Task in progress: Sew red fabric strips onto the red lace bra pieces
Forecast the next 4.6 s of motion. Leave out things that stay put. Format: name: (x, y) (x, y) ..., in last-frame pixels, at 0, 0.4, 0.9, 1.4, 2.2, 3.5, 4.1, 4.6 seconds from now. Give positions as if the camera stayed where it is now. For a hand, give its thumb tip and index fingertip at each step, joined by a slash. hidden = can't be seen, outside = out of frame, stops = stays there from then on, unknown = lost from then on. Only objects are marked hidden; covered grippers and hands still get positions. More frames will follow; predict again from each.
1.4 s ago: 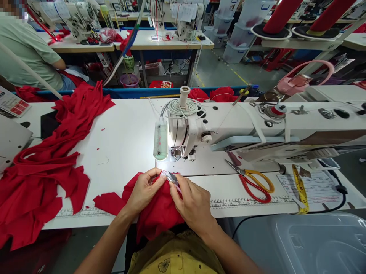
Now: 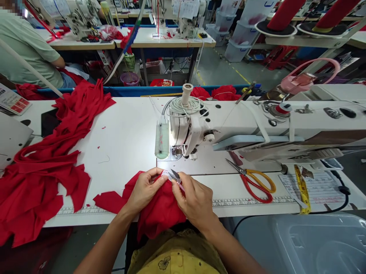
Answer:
red lace bra piece: (157, 207) (157, 207) (157, 206) (158, 207) (145, 194) (169, 197) (170, 186) (171, 186)
pink thread snips: (177, 179) (174, 180) (176, 178) (174, 178) (150, 213) (240, 164) (184, 189) (181, 188)
left hand: (169, 174)/(171, 176) (169, 175)/(171, 177) (169, 174)/(172, 179) (168, 175)/(171, 180) (145, 162)/(142, 163) (137, 173)/(137, 156) (165, 186)/(174, 181) (163, 187)/(173, 178)
right hand: (175, 179)/(177, 174) (173, 180)/(174, 175) (175, 178)/(178, 172) (174, 182)/(178, 180) (136, 215)/(141, 204) (223, 173)/(216, 167) (188, 179)/(175, 178) (183, 179)/(172, 178)

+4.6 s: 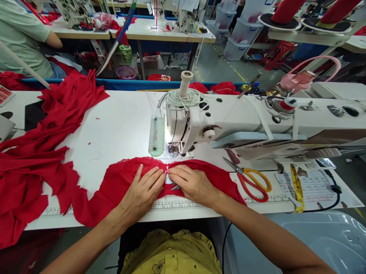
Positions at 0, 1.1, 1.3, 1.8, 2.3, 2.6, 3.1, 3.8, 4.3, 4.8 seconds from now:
pink thread snips: (176, 187) (179, 185) (179, 185) (179, 184) (178, 182) (177, 182) (177, 182) (180, 178) stops
left hand: (158, 186)/(168, 177) (160, 184)/(169, 173) (161, 183)/(168, 173) (161, 182)/(167, 172) (161, 183)/(166, 171) (160, 182)/(167, 169) (160, 181)/(168, 170) (163, 179)/(169, 166) (161, 179)/(169, 169) (161, 179)/(167, 169)
right hand: (178, 178)/(168, 177) (177, 181)/(169, 172) (177, 181)/(169, 172) (173, 184)/(170, 171) (173, 182)/(169, 171) (173, 182)/(169, 171) (173, 182)/(168, 171) (176, 180)/(171, 167) stops

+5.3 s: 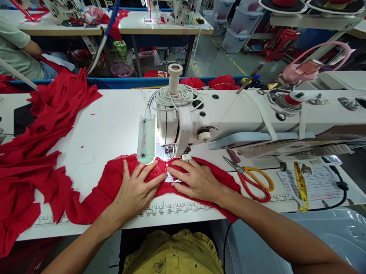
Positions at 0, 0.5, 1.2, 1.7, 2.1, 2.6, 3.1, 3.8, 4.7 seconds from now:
red lace bra piece: (166, 186) (166, 186) (166, 186) (166, 184) (166, 185) (166, 186) (165, 187) (165, 186) (103, 229)
pink thread snips: (177, 182) (178, 181) (178, 181) (179, 180) (179, 180) (198, 157) (210, 152) stops
left hand: (156, 183)/(166, 174) (157, 182)/(164, 171) (158, 183)/(164, 170) (158, 183)/(161, 166) (158, 183)/(161, 166) (157, 184)/(161, 167) (159, 185)/(164, 180) (154, 174)/(158, 163) (101, 215)/(107, 225)
right hand: (174, 182)/(169, 169) (174, 181)/(169, 169) (174, 181)/(169, 169) (173, 183)/(170, 163) (173, 183)/(171, 164) (193, 162)/(194, 151) (177, 181)/(167, 173) (191, 164)/(189, 160) (127, 229)/(130, 218)

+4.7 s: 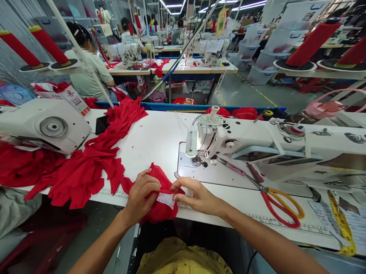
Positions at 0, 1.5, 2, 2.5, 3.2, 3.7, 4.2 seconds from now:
red lace bra piece: (157, 194) (166, 190) (161, 191) (130, 160) (159, 161) stops
left hand: (155, 186)/(160, 192) (171, 192)/(171, 192) (163, 188)/(164, 190) unknown
right hand: (172, 197)/(172, 194) (181, 192)/(181, 195) (172, 194)/(172, 196) (162, 161)/(156, 161) unknown

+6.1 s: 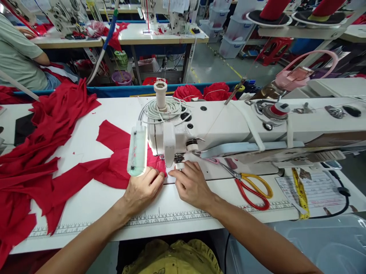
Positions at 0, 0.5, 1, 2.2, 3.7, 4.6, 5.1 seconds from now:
red lace bra piece: (118, 163) (118, 162) (118, 162) (118, 161) (118, 155) stops
left hand: (161, 176)/(163, 176) (160, 176)/(166, 175) (160, 177)/(164, 176) (154, 174)/(165, 168) (148, 174)/(162, 165) (146, 173)/(160, 163) unknown
right hand: (179, 175)/(170, 174) (175, 176)/(167, 174) (177, 175)/(165, 171) (180, 173)/(166, 171) (181, 175)/(174, 178) (184, 174)/(182, 182) (177, 173)/(176, 177)

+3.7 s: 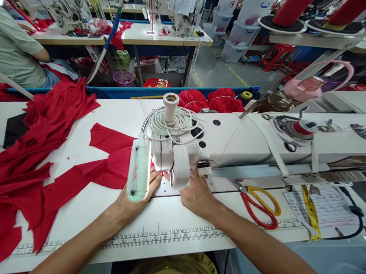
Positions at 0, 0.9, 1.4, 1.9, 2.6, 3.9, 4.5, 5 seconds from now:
red lace bra piece: (116, 163) (116, 163) (115, 161) (115, 159) (96, 180) (169, 243) (167, 214) (162, 211)
right hand: (183, 186)/(176, 189) (187, 186)/(184, 196) (181, 186)/(179, 191) (189, 174)/(179, 171) (158, 205)/(152, 210) (204, 224)/(206, 224) (183, 214)/(174, 206) (170, 203)/(166, 198)

